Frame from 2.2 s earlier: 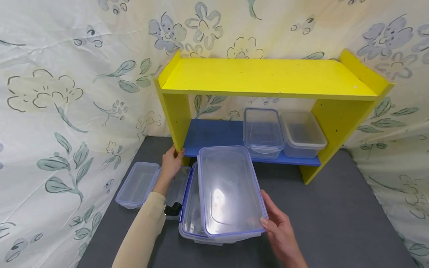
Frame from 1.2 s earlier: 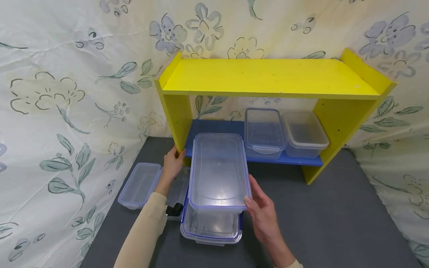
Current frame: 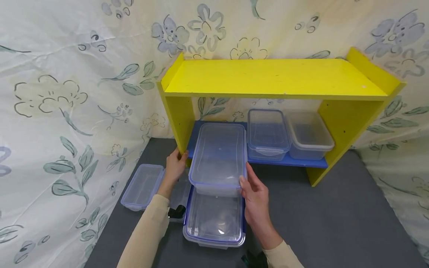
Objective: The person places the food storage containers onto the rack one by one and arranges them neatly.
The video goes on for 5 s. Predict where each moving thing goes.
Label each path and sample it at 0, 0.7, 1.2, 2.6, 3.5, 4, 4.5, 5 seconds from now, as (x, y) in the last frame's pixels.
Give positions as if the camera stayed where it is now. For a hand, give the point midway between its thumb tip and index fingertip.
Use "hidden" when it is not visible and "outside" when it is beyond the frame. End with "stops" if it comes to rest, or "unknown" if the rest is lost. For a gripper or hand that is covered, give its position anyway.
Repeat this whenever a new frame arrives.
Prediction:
large clear container with pale blue rim: (219, 157) (220, 148) (220, 143) (221, 140) (223, 132) stops
right hand: (246, 170) (245, 159) (246, 154) (218, 166) (221, 154) (222, 149) stops

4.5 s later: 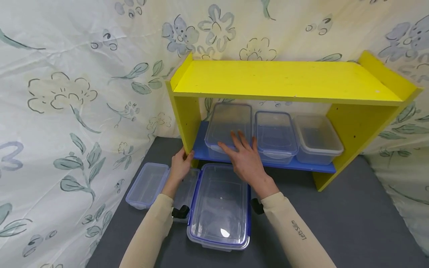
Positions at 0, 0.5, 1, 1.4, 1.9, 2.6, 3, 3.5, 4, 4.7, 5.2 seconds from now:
large clear container with dark blue clips: (221, 206) (221, 206) (221, 206) (221, 206) (221, 206) (221, 206) (220, 205) (220, 206) (220, 209) (232, 213) (246, 221)
right hand: (226, 149) (228, 150) (233, 159) (243, 167) (240, 183) (243, 194) (247, 202) (247, 209) (250, 215) (260, 221) (275, 228)

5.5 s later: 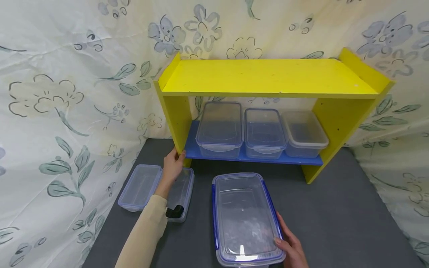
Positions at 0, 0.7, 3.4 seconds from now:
large clear container with dark blue clips: (246, 218) (259, 218) hidden
right hand: (277, 225) (293, 228) unknown

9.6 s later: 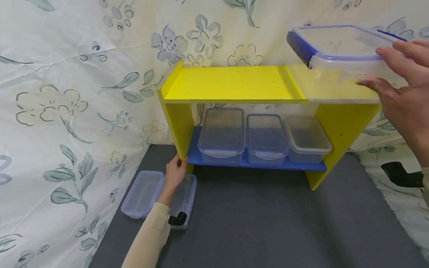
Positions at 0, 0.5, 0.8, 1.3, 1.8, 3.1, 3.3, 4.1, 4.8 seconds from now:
left hand: (188, 158) (188, 158) (188, 158) (188, 157) (188, 158) (187, 158) (186, 157) (152, 177) (120, 203)
right hand: (379, 58) (375, 55) (384, 55) (398, 66) (380, 103) (328, 165) (327, 166) stops

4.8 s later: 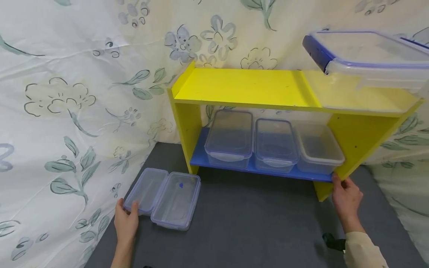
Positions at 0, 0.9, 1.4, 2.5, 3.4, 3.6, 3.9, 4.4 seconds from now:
small clear container with pale blue rim: (145, 191) (147, 192) (146, 194) (142, 189) (155, 176) (155, 174) (158, 170) (160, 160)
left hand: (126, 201) (132, 202) (127, 200) (122, 198) (129, 190) (129, 189) (129, 187) (127, 178)

